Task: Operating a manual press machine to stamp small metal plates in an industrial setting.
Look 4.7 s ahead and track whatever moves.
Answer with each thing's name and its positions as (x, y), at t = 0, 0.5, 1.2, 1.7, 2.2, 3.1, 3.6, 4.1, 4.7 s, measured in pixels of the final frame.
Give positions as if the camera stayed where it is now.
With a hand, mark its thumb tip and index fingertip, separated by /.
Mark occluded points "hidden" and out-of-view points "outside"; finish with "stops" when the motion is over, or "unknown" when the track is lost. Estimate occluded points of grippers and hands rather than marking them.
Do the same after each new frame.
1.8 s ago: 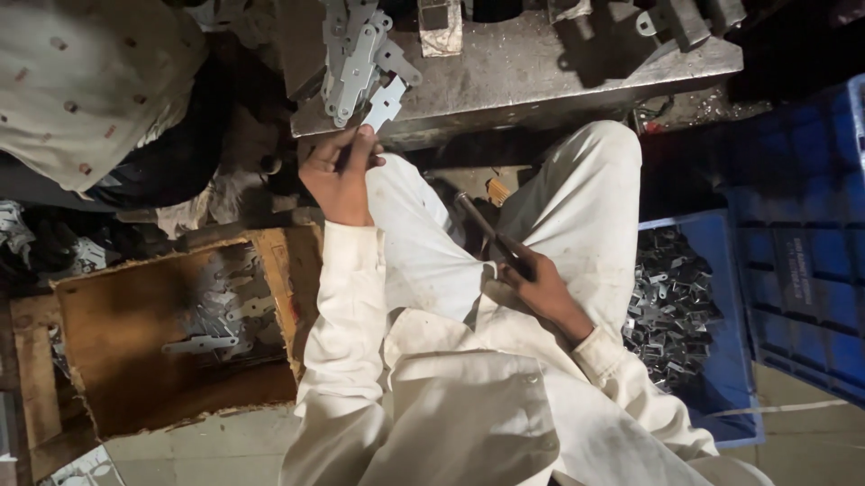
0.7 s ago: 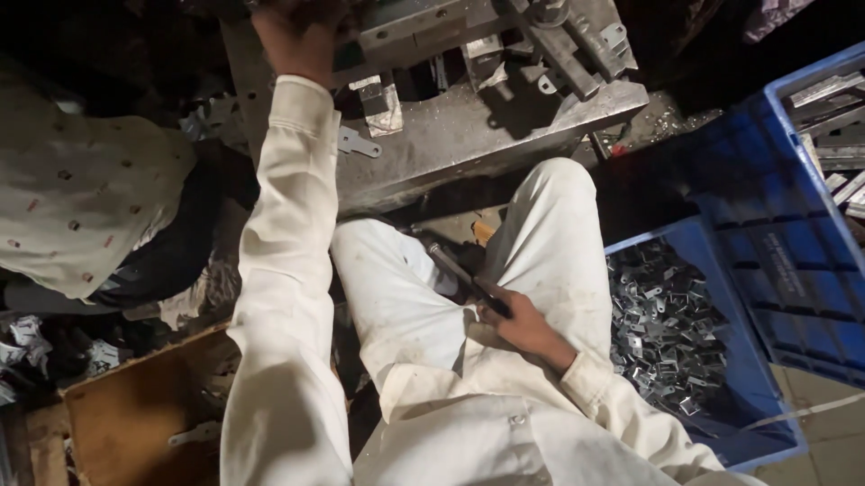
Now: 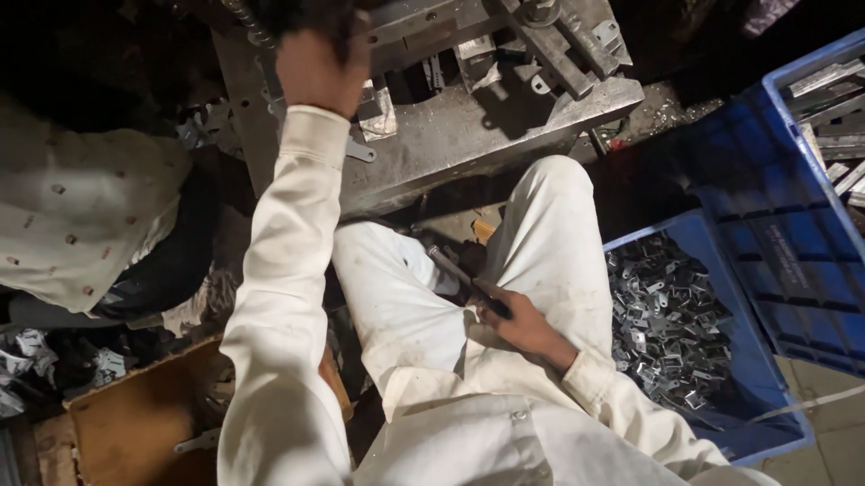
long metal rod tool: (468, 281) (466, 284) (465, 290) (465, 290) (466, 289) (462, 24) (463, 6) (456, 33) (449, 77)
small grey metal plate: hidden hidden hidden hidden hidden hidden hidden outside (364, 31)
left hand: (362, 21)/(345, 30) (400, 21)/(366, 27) (437, 257)/(429, 248) (432, 255)/(424, 248) (431, 260)/(425, 248) (313, 82)/(386, 49) (304, 75)/(378, 41) (306, 79)/(372, 51) (320, 80)/(365, 65)
right hand: (481, 313)/(474, 280) (479, 314)/(473, 282) (476, 321)/(469, 287) (480, 323)/(473, 290) (479, 321)/(474, 293) (481, 59)/(463, 11) (478, 48)/outside (499, 80)/(474, 30) (494, 126)/(469, 81)

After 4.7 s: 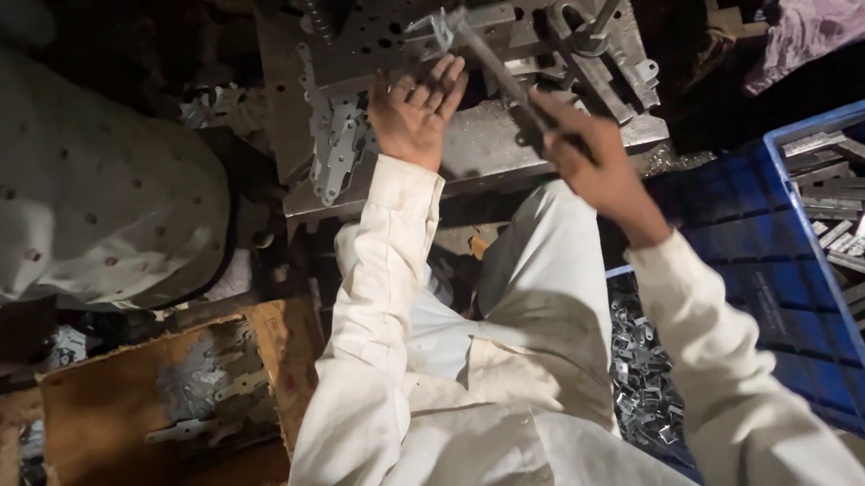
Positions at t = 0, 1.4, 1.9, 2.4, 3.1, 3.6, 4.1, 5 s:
long metal rod tool: (514, 88) (468, 298) (468, 299) (473, 295) (476, 294) (477, 291) (478, 290) (473, 295)
small grey metal plate: hidden (326, 168) (334, 174) (459, 173) hidden hidden hidden hidden
left hand: (373, 73)/(418, 64) (364, 206)/(348, 195) (327, 188)/(318, 184) (446, 171)/(441, 167) (447, 196)/(453, 181) (408, 38)/(420, 11) (452, 46)/(434, 4) (465, 286)/(450, 266)
right hand: (551, 141)/(533, 93) (479, 332)/(479, 334) (483, 335)/(479, 334) (487, 330)/(480, 324) (492, 331)/(480, 321) (488, 328)/(481, 318) (490, 328)/(482, 320) (486, 336)/(485, 316)

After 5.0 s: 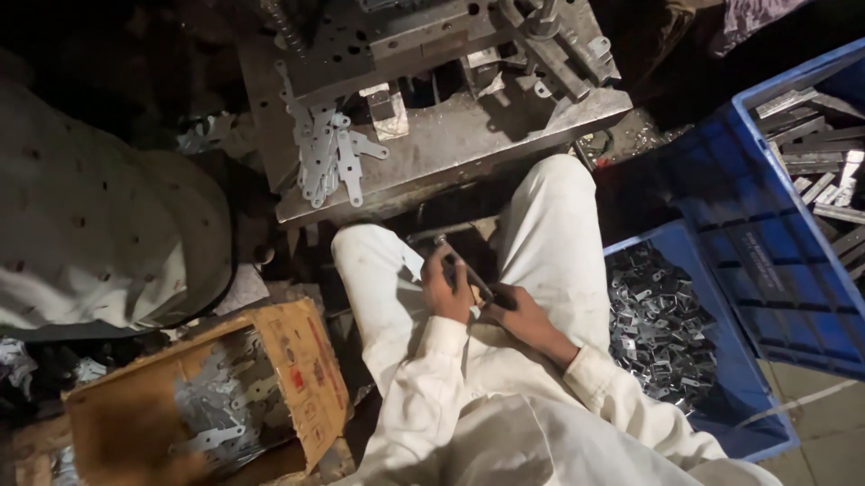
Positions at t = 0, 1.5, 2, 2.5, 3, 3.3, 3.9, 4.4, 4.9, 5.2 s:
long metal rod tool: (472, 274) (513, 123) (484, 38) (467, 92) (451, 282) (458, 281) (459, 298) stops
small grey metal plate: hidden hidden hidden (414, 90) (550, 170) hidden hidden hidden hidden hidden
small grey metal plate: (349, 169) (349, 169) (349, 169) (349, 169) (349, 169) (349, 169) (346, 180) (398, 176) (420, 164) (425, 133)
left hand: (462, 264)/(447, 247) (364, 140)/(398, 111) (346, 83)/(414, 58) (373, 88)/(405, 70) (525, 173)/(552, 157) (645, 251)/(632, 205) (381, 216)/(358, 194) (389, 215)/(390, 191) (412, 173)/(406, 163) (407, 156)/(407, 149)
right hand: (487, 310)/(485, 294) (530, 166)/(518, 155) (500, 67)/(477, 28) (506, 143)/(491, 106) (483, 314)/(477, 296) (489, 323)/(482, 304) (482, 326)/(469, 307) stops

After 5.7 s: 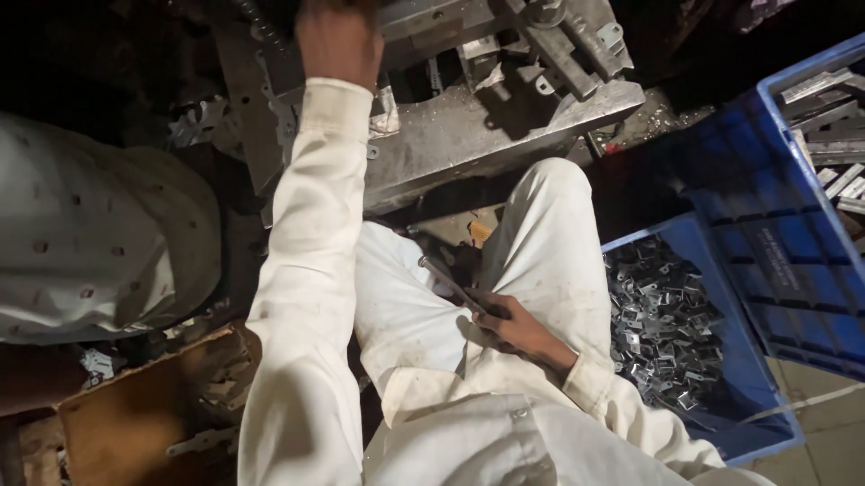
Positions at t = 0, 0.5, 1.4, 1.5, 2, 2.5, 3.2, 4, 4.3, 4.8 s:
long metal rod tool: (458, 289) (460, 289) (462, 287) (466, 296) (459, 289) (459, 290) (501, 74) (455, 75) (482, 148) (448, 293)
small grey metal plate: hidden hidden hidden hidden hidden hidden hidden (412, 93) (407, 183) hidden
left hand: (367, 25)/(363, 1) (372, 15)/outside (410, 123)/(363, 92) (422, 192)/(392, 169) (432, 251)/(418, 239) (428, 253)/(414, 239) (331, 113)/(391, 75) (372, 87)/(410, 62) (389, 157)/(418, 139) (718, 280)/(693, 204)
right hand: (478, 320)/(464, 297) (478, 319)/(464, 295) (480, 319)/(470, 295) (480, 321)/(470, 295) (481, 323)/(477, 301) (480, 329)/(475, 303) (530, 135)/(519, 93) (490, 148)/(473, 101) (500, 229)/(502, 189) (495, 329)/(488, 301)

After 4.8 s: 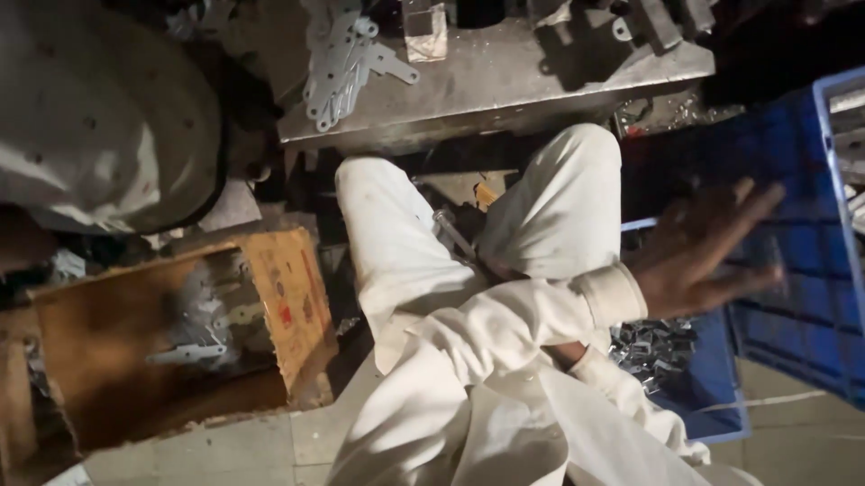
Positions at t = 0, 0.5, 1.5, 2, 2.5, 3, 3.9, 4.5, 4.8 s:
long metal rod tool: (461, 240) (474, 252) (477, 252) (486, 250) (476, 248) (481, 254) (482, 253) (567, 50) outside
small grey metal plate: hidden (359, 85) hidden hidden hidden hidden hidden outside outside
left hand: (763, 267)/(758, 185) (389, 90)/(373, 77) outside outside outside (467, 198)/(452, 173) (462, 193)/(450, 169) (411, 77)/(450, 44) outside
right hand: (502, 284)/(500, 256) (496, 288)/(486, 260) (494, 283)/(486, 258) (495, 278)/(487, 250) (490, 280)/(483, 254) (489, 280)/(486, 254) (492, 281)/(492, 256) (583, 134)/(580, 97) outside

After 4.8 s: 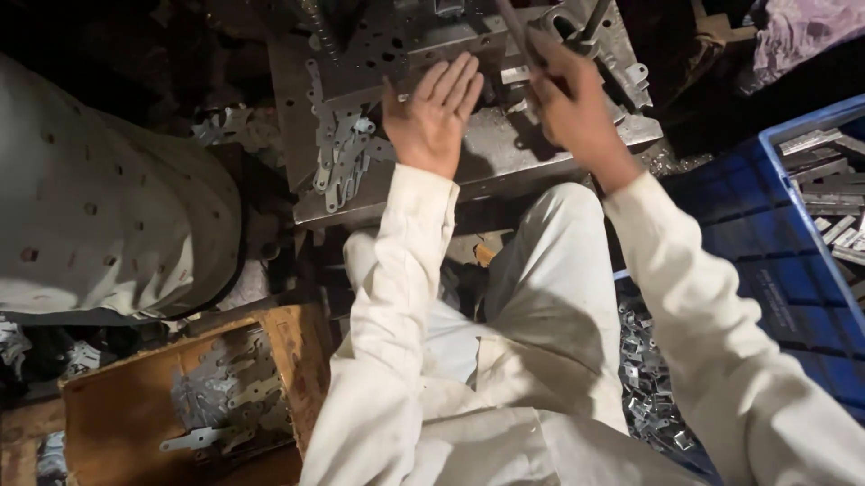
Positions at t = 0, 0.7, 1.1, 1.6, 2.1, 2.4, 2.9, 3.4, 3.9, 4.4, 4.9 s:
long metal rod tool: (524, 43) (514, 54) (523, 54) (497, 156) (487, 290) (477, 294) (475, 273) (484, 273) stops
small grey metal plate: (450, 7) (433, 25) (424, 36) (387, 103) (712, 207) hidden hidden hidden hidden hidden hidden
small grey metal plate: (380, 149) (380, 149) (380, 149) (380, 149) (380, 149) (380, 149) (380, 149) (380, 149) (380, 149) (384, 161) (418, 177)
left hand: (380, 83)/(449, 61) (377, 81)/(444, 64) (379, 86)/(417, 75) (365, 87)/(399, 83) (719, 238)/(699, 233) (760, 370)/(771, 337) (441, 217)/(434, 210) (339, 170)/(325, 151) (384, 180)/(373, 155) (402, 193)/(380, 158) (434, 216)/(425, 179)
right hand: (533, 76)/(528, 34) (542, 93)/(524, 48) (541, 96)/(528, 46) (532, 220)/(521, 188) (524, 340)/(509, 319) (533, 332)/(526, 305) (492, 306)/(485, 280) (493, 301)/(489, 275) stops

